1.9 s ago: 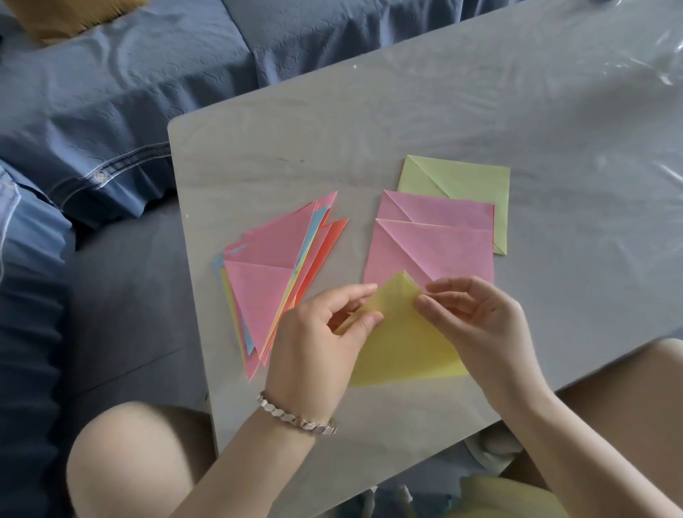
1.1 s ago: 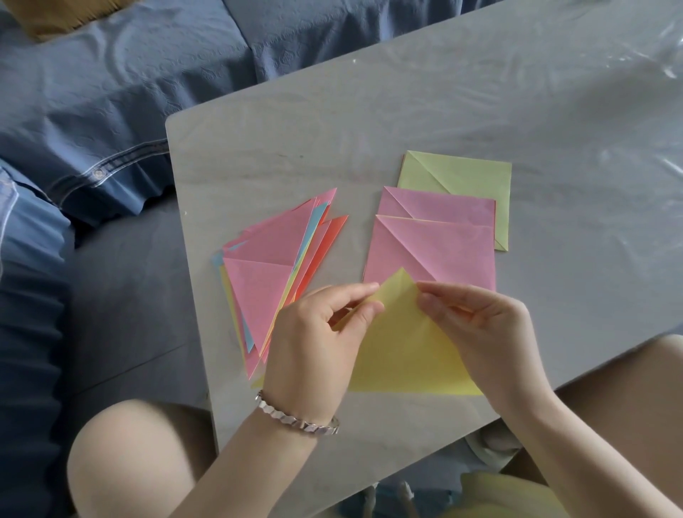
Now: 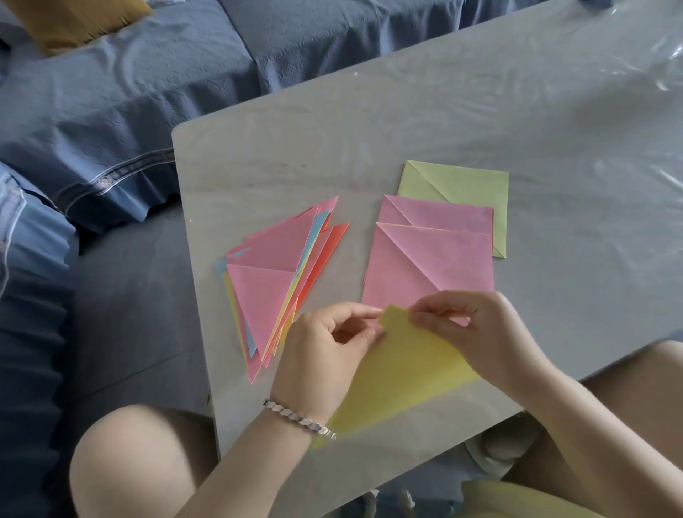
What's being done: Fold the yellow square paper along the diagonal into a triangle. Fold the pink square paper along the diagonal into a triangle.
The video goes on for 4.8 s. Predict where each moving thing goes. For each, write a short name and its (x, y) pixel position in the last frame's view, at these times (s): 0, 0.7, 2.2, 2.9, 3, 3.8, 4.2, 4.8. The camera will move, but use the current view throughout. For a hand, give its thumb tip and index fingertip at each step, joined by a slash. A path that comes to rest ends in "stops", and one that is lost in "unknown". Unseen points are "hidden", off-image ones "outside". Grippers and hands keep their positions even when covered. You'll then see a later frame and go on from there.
yellow square paper: (403, 370) (378, 298) (383, 312) (299, 238) (284, 256) stops
pink square paper: (431, 267) (431, 267) (431, 267) (431, 267) (431, 267) (435, 276) (420, 283) (394, 290)
left hand: (383, 327)/(391, 314) (338, 304)/(342, 307) (334, 311)/(341, 317) (301, 256)/(295, 237) (367, 281)/(354, 261) (390, 283)/(368, 263) (363, 275)/(356, 282) (336, 285)/(328, 274)
right hand: (406, 318)/(405, 320) (388, 355)/(374, 338) (417, 397)/(424, 319) (406, 341)/(408, 279) (404, 345)/(408, 279) (406, 347)/(408, 282) (430, 354)/(429, 310) (434, 335)/(422, 325)

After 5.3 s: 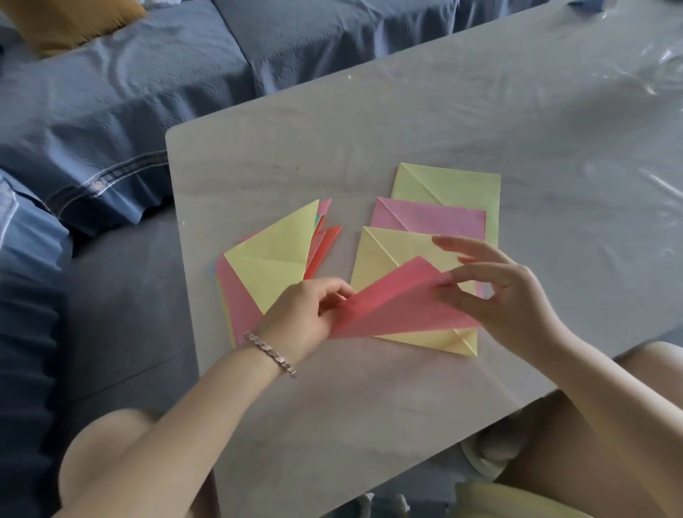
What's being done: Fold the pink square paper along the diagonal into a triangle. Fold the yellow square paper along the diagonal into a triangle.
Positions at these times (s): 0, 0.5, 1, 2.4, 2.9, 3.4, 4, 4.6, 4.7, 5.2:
pink square paper: (403, 305) (399, 322) (399, 319) (390, 361) (358, 323) (359, 326) (355, 326) (326, 285) (286, 264) (267, 273)
left hand: (352, 307)/(364, 305) (391, 290)/(389, 273) (385, 291)/(388, 267) (389, 301)/(394, 296) (324, 281)/(326, 280) (320, 288)/(322, 288) (319, 289)/(320, 288) (279, 250)/(278, 250) (231, 234)/(231, 232) (352, 277)/(326, 244)
right hand: (429, 290)/(425, 287) (402, 299)/(407, 294) (408, 282)/(410, 273) (391, 312)/(382, 307) (378, 365)/(369, 362) (411, 301)/(422, 286) (345, 389)/(387, 334) (381, 340)/(388, 306) (412, 325)/(417, 291) (415, 355)/(431, 309)

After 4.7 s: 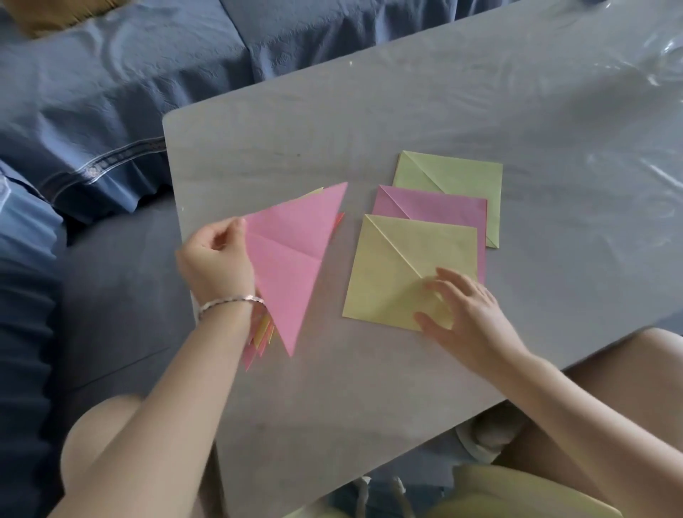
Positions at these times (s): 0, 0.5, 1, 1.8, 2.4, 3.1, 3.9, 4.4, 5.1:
pink square paper: (290, 248) (270, 256) stops
yellow square paper: (412, 271) (412, 271) (415, 273) (391, 264) (401, 290) (407, 308) (409, 327) stops
left hand: (234, 218)/(233, 216) (355, 264)/(329, 230) (371, 264)/(346, 240) (349, 266)/(346, 265) (358, 277)/(366, 278) (401, 274)/(399, 248) (397, 279)/(403, 256) (395, 279)/(403, 257) (398, 284)/(404, 266)
right hand: (414, 312)/(419, 278) (417, 341)/(432, 296) (417, 338)/(432, 300) (438, 325)/(426, 290) (432, 293)/(429, 297) (410, 288)/(411, 292) (414, 286)/(410, 267) (409, 284)/(410, 269) (402, 289)/(399, 284)

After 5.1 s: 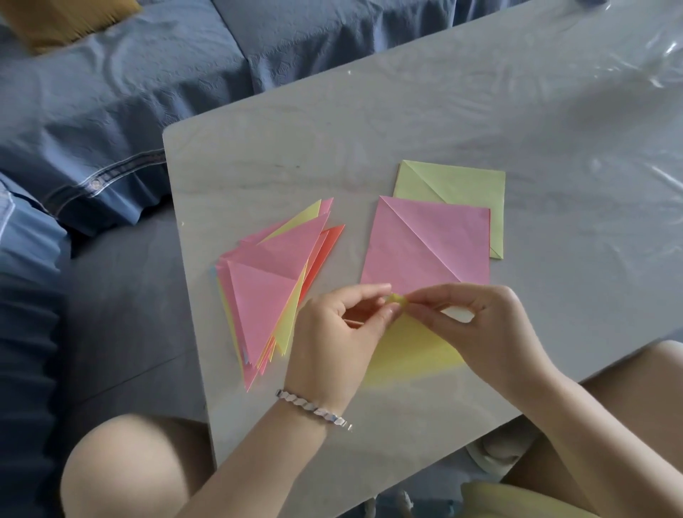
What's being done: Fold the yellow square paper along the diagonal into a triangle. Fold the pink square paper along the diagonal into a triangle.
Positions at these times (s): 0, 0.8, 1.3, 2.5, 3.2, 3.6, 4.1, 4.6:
yellow square paper: (408, 347) (379, 309) (377, 310) (288, 264) (278, 264) stops
pink square paper: (428, 246) (428, 246) (428, 246) (428, 246) (449, 254) (417, 286) (403, 320) (410, 336)
left hand: (399, 303)/(405, 286) (330, 282)/(333, 286) (327, 284)/(330, 289) (260, 236)/(239, 209) (390, 258)/(383, 256) (345, 308)/(347, 290) (370, 268)/(364, 263) (372, 299)/(382, 301)
right hand: (403, 308)/(401, 304) (401, 330)/(407, 327) (401, 277)/(418, 238) (422, 311)/(431, 276) (428, 317)/(435, 292) (446, 329)/(433, 311) (414, 367)/(404, 370) (420, 307)/(426, 303)

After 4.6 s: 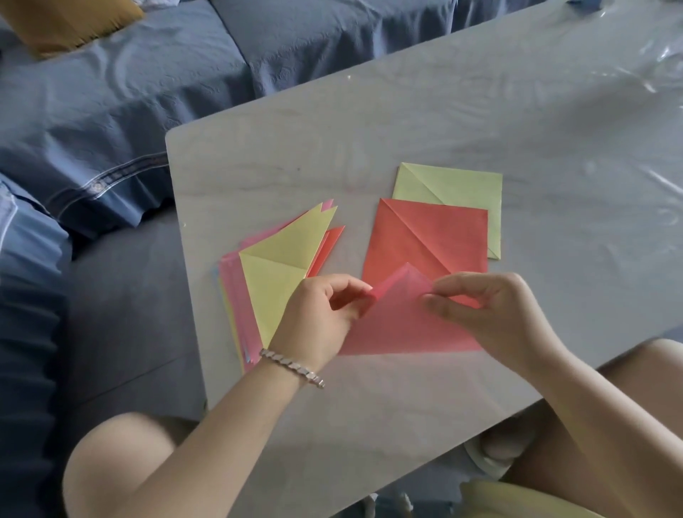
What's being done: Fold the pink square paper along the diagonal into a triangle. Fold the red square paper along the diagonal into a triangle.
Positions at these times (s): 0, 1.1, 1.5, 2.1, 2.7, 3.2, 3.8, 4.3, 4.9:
pink square paper: (406, 319) (405, 333) (404, 333) (401, 370) (377, 315) (377, 315) (373, 318) (343, 286) (270, 266)
left hand: (372, 297)/(381, 298) (379, 295)/(384, 273) (383, 296)/(383, 268) (394, 318)/(398, 300) (330, 292)/(335, 290) (328, 293)/(333, 293) (327, 294)/(331, 294) (291, 255)/(300, 257) (380, 260)/(352, 238)
right hand: (418, 305)/(424, 300) (419, 301)/(416, 282) (416, 299)/(417, 281) (404, 323)/(391, 320) (402, 345)/(398, 344) (407, 263)/(404, 243) (382, 387)/(395, 286) (393, 360)/(401, 316) (435, 320)/(431, 296)

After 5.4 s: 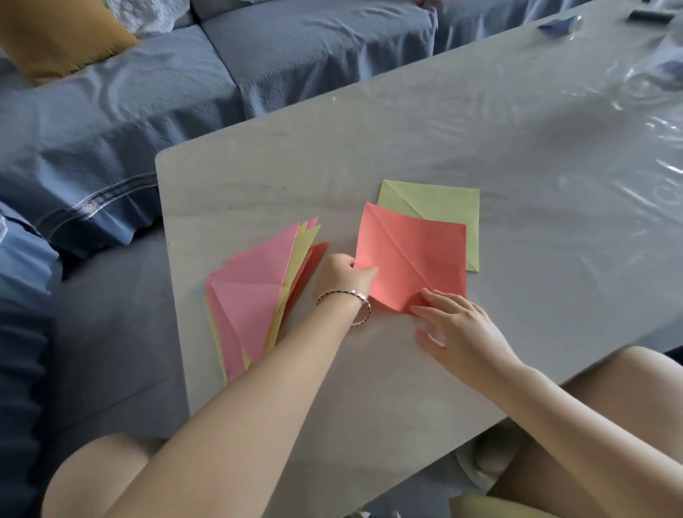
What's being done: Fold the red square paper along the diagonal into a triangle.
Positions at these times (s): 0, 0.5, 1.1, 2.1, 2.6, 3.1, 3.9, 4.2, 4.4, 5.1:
red square paper: (409, 261) (358, 314) (367, 329) (357, 351) (339, 363) (329, 361) (342, 365) (355, 381) (359, 384) (353, 332)
left hand: (374, 271)/(359, 273) (324, 322)/(318, 318) (336, 289)/(332, 282) (352, 321)/(362, 316) (356, 335)/(354, 303) (360, 334)/(364, 302) (360, 335)/(363, 301) (355, 343)/(361, 318) (365, 329)/(366, 316) (316, 305)/(319, 311)
right hand: (418, 337)/(415, 310) (412, 348)/(394, 332) (404, 373)/(391, 375) (387, 329)/(389, 333) (385, 324)/(390, 314) (387, 323)/(381, 306) (388, 323)/(384, 315) (385, 332)/(380, 331) (380, 330)/(371, 332) (394, 325)/(395, 321)

